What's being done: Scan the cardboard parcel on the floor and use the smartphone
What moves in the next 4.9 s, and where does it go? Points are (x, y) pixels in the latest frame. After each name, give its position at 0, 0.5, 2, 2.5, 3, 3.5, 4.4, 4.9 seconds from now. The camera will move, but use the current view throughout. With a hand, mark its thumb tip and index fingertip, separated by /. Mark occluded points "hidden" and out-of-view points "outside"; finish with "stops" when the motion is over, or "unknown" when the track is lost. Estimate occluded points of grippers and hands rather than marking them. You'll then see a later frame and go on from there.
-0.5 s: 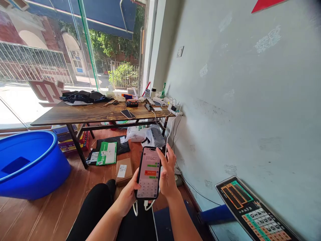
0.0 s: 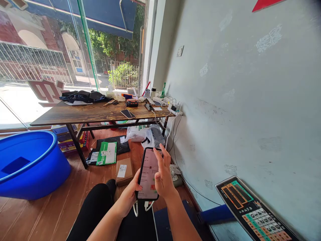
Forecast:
right hand: (156, 174)/(154, 149) (159, 172)/(158, 149) (168, 176)/(158, 160) (169, 175)/(159, 159) (165, 178)/(160, 158) (164, 175)/(165, 154) (159, 173)/(153, 165) (160, 198)/(156, 171)

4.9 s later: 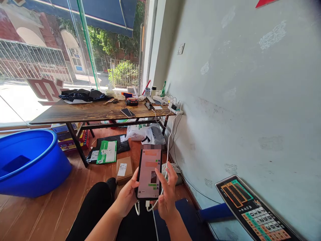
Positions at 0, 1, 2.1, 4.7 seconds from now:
black smartphone with white charging cable: (149, 173) (151, 173) (148, 172) (143, 166)
left hand: (140, 182)/(143, 162) (141, 182)/(146, 163) (139, 181)/(141, 162) (132, 172)/(137, 158)
right hand: (160, 197)/(156, 170) (166, 182)/(163, 155) unknown

